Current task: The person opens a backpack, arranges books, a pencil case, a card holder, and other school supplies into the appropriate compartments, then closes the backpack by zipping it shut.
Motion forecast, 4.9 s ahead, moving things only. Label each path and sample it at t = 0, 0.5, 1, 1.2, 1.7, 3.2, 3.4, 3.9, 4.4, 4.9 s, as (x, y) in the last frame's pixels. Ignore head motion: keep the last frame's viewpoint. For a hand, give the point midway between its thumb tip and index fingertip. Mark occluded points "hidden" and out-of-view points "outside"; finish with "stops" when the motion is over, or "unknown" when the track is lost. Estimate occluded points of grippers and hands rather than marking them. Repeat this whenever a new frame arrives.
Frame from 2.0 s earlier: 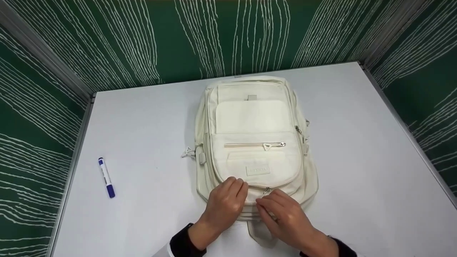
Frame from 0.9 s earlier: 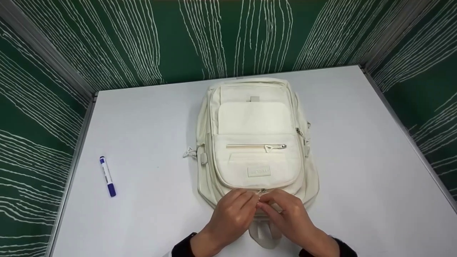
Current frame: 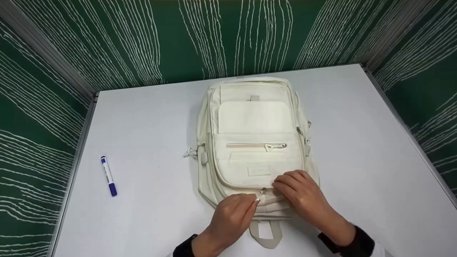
left hand: (266, 199) (243, 195) (220, 183) (213, 177) (210, 153) (195, 149) (183, 153) (137, 159) (125, 185) (119, 185)
right hand: (285, 184) (288, 183) (290, 181) (290, 181) (291, 182) (298, 165) (301, 155) (302, 140) (303, 135) (303, 131)

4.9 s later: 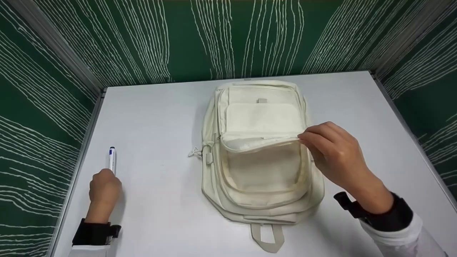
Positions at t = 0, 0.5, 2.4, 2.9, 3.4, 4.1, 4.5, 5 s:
blue and white marker: (112, 168) (139, 151) hidden hidden hidden hidden hidden hidden
left hand: (123, 181) (147, 163) unknown
right hand: (311, 137) (312, 133) (310, 146) (308, 146) (309, 148) (302, 172) (295, 186) (291, 191)

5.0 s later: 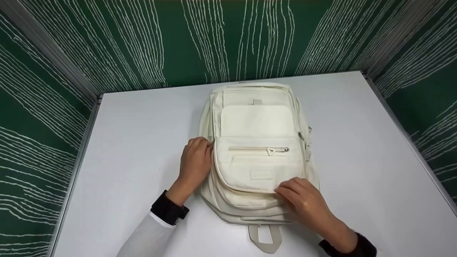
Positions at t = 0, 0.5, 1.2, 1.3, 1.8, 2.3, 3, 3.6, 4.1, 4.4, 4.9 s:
left hand: (221, 145) (217, 154) (221, 176) (222, 179) (232, 195) (251, 206) (274, 207) (275, 211) (266, 201) (253, 189) (250, 189)
right hand: (285, 191) (286, 191) (284, 191) (283, 190) (283, 190) (282, 190) (283, 190) (264, 201) (269, 197) (269, 198) (273, 200)

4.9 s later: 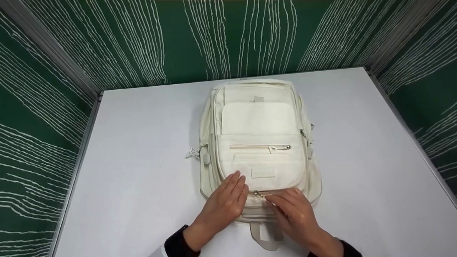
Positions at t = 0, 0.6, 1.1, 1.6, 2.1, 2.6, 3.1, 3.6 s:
right hand: (274, 198) (291, 197) (309, 190) (322, 179) (324, 170) (327, 152) (321, 135) (316, 128)

